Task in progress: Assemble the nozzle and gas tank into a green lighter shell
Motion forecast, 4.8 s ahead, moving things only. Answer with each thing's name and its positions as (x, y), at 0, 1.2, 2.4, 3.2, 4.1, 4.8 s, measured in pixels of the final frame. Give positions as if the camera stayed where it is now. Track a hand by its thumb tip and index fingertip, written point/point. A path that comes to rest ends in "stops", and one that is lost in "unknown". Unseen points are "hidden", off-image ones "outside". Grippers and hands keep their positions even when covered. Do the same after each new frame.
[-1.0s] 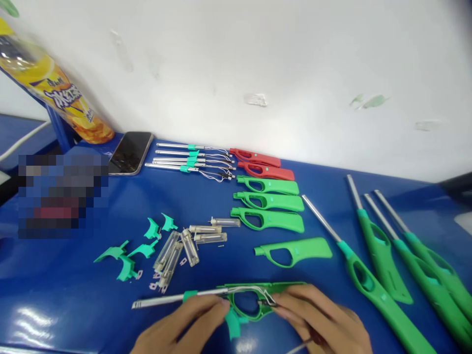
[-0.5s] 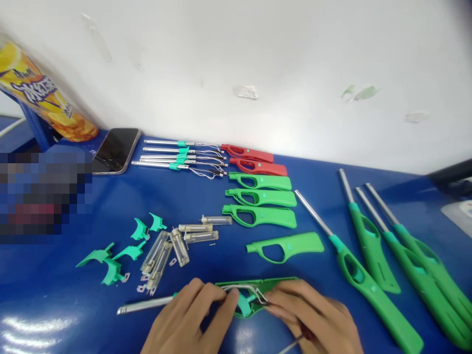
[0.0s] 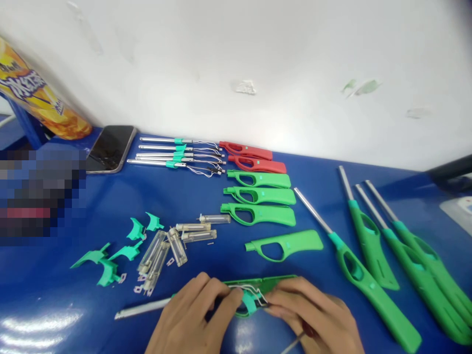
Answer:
metal nozzle tube with teal collar and wires: (179, 299) (185, 294) (188, 291) (186, 293) stops
red-handled screwdriver: (302, 335) (309, 327) (309, 327) (306, 328) (304, 329) (303, 333)
left hand: (221, 305)/(240, 292) (219, 298)/(243, 290) (206, 301)/(230, 281) (216, 290)/(230, 281) (214, 292)/(232, 283) (223, 300)/(240, 291)

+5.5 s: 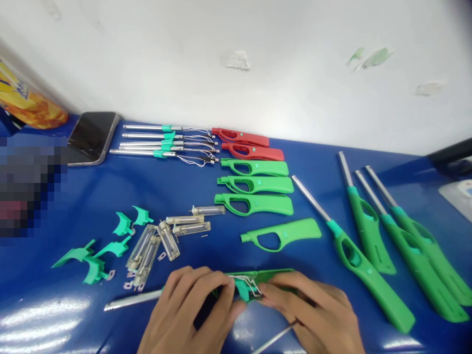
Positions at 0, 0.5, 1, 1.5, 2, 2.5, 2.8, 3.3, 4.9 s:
red-handled screwdriver: (296, 323) (294, 330) (292, 334) (292, 340) (289, 336) (291, 333) (292, 329) stops
left hand: (226, 302)/(237, 297) (230, 302)/(240, 294) (230, 305)/(241, 297) (229, 300)/(240, 290) (232, 303)/(242, 293) (171, 301)/(203, 288) (165, 297)/(202, 284) (167, 295)/(205, 282) (169, 302)/(206, 285)
right hand: (275, 296)/(260, 295) (277, 295)/(260, 293) (275, 298)/(260, 290) (275, 303)/(259, 290) (270, 303)/(256, 286) (269, 303)/(261, 293) stops

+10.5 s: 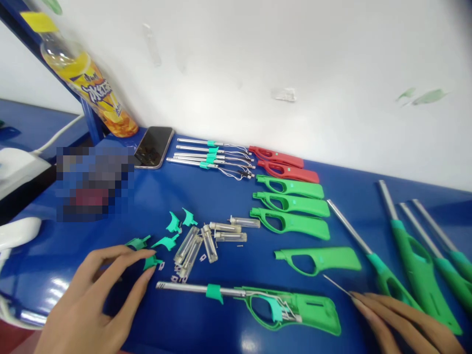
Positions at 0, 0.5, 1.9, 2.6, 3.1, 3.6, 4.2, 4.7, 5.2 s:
clear gas tank: (231, 237) (231, 237) (268, 238) (266, 240) (266, 242) (265, 244) (263, 246) (262, 248) (261, 250)
small metal valve clip: (203, 258) (203, 258) hidden hidden hidden hidden hidden (208, 258) (218, 260)

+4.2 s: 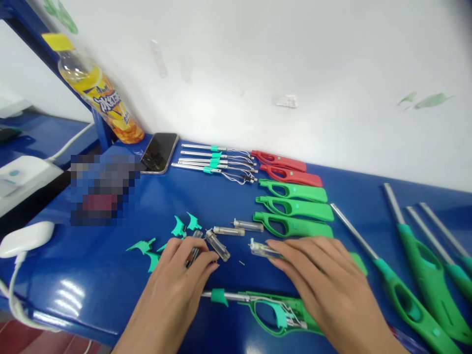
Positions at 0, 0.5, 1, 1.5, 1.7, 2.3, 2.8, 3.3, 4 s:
clear gas tank: (267, 251) (266, 253) (266, 254) (261, 263) (258, 269) (256, 272) stops
small metal valve clip: hidden (213, 262) (222, 264) (234, 267) (239, 263) (239, 273) (238, 274) (241, 277) (229, 274)
left hand: (208, 258)/(219, 260) (203, 267)/(218, 260) (208, 261)/(216, 263) (226, 267)/(235, 263) (227, 267)/(243, 263) (231, 271)/(243, 274) (224, 273)/(239, 274) (226, 276)/(241, 278) (221, 264)/(223, 272)
right hand: (284, 258)/(269, 248) (283, 259)/(269, 250) (282, 260)/(269, 251) (275, 271)/(264, 258) (272, 276)/(260, 265) (275, 282)/(259, 271) (276, 279)/(258, 269) (287, 280)/(260, 271) (273, 283)/(258, 269)

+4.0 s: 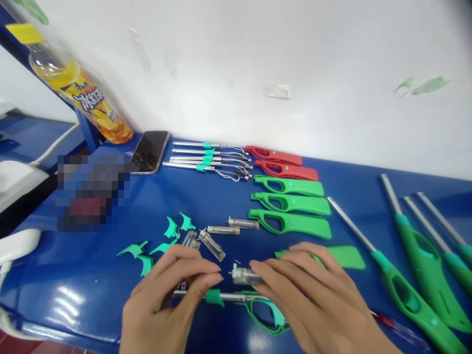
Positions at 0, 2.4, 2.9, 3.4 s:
open green lighter shell half: (291, 314) (291, 314) (291, 314) (314, 345)
clear gas tank: (249, 276) (242, 294) (252, 290) (373, 323)
small metal valve clip: (222, 275) (227, 301) (235, 294) hidden
right hand: (267, 283)/(252, 269) (275, 302)/(237, 278) (282, 288)/(253, 271) (341, 318)/(346, 332)

